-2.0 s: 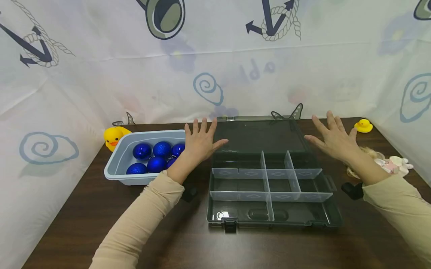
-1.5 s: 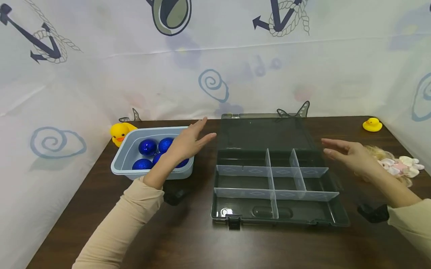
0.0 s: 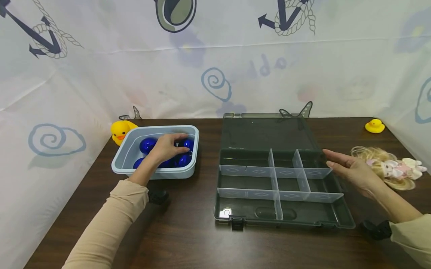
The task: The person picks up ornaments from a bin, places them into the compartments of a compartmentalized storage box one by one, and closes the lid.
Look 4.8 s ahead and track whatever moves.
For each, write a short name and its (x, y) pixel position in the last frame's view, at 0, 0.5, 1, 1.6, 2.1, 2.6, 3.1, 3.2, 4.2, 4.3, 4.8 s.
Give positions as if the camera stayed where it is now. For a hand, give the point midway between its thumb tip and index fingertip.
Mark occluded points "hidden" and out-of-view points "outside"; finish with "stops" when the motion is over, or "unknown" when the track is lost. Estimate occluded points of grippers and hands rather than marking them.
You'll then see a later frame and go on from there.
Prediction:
blue ball ornament: (187, 145) (184, 140) (214, 131) (293, 143) (312, 152) (313, 155) (313, 162) stops
left hand: (183, 142) (178, 135) (206, 126) (286, 136) (306, 146) (307, 151) (304, 153) (302, 153) (181, 147) (178, 149) (179, 156)

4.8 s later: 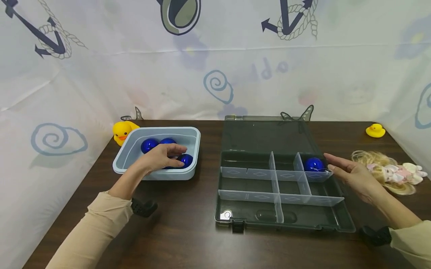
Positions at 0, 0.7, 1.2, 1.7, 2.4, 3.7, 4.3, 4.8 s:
blue ball ornament: (185, 160) (185, 160) (195, 135) (263, 136) (287, 156) (288, 165) stops
left hand: (180, 157) (180, 156) (189, 131) (255, 131) (279, 152) (181, 137) (162, 140) (168, 143)

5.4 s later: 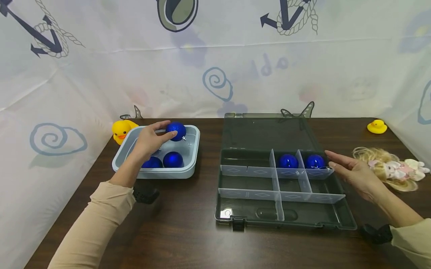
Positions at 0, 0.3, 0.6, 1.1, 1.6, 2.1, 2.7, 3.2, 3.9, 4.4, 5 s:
blue ball ornament: (176, 132) (204, 128) (231, 140) (245, 154) (257, 161) stops
blue ball ornament: (173, 160) (173, 160) (173, 160) (173, 160) (173, 160) (173, 160) (173, 160) (174, 160) (175, 145) (229, 140) (309, 163)
left hand: (169, 128) (196, 126) (221, 139) (235, 153) (235, 157) (193, 144) (168, 151) (171, 154) (171, 138) (221, 132) (300, 154)

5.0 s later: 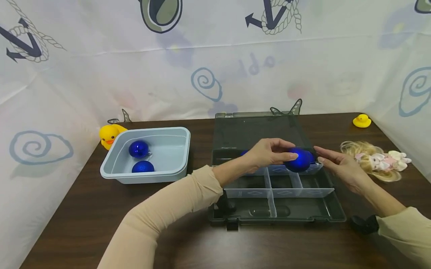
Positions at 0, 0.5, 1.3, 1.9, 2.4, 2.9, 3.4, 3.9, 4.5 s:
blue ball ornament: (297, 160) (313, 173) (312, 181) stops
blue ball ornament: (139, 149) (139, 149) (139, 149) (139, 149) (139, 149) (138, 149) (143, 149) (144, 149) (162, 135)
left hand: (288, 152) (306, 167) (273, 158) (170, 139) (132, 136) (132, 140) (137, 145) (138, 145) (155, 131)

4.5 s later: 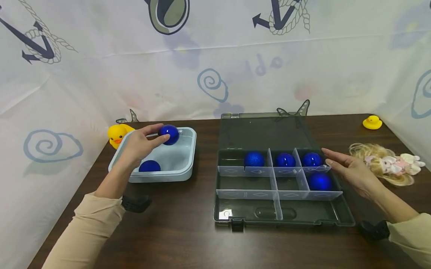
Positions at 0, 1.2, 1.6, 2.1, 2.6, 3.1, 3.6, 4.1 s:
blue ball ornament: (168, 135) (288, 174) (289, 175) (290, 184) stops
blue ball ornament: (150, 167) (150, 167) (150, 167) (150, 167) (150, 167) (150, 167) (149, 166) (155, 153)
left hand: (161, 131) (278, 170) (280, 172) (274, 171) (197, 152) (148, 154) (148, 162) (152, 146)

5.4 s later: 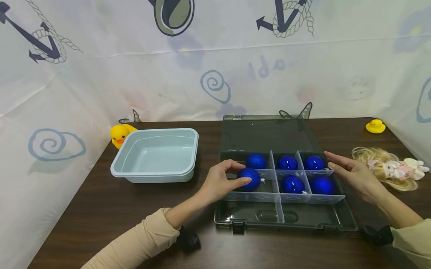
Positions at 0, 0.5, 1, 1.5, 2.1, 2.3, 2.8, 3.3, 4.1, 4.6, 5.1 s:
translucent gray storage box lid: (269, 133) (269, 133) (269, 133) (269, 133) (268, 129) (270, 122) (273, 110) (275, 107) (277, 152) (275, 156) (274, 157)
left hand: (241, 174) (240, 177) (222, 132) (218, 127) (218, 128) (216, 120) (215, 109) (211, 113) (212, 155) (218, 165) (218, 166)
right hand: (321, 158) (321, 157) (319, 155) (314, 136) (308, 130) (312, 125) (316, 117) (319, 117) (326, 151) (321, 158) (315, 152)

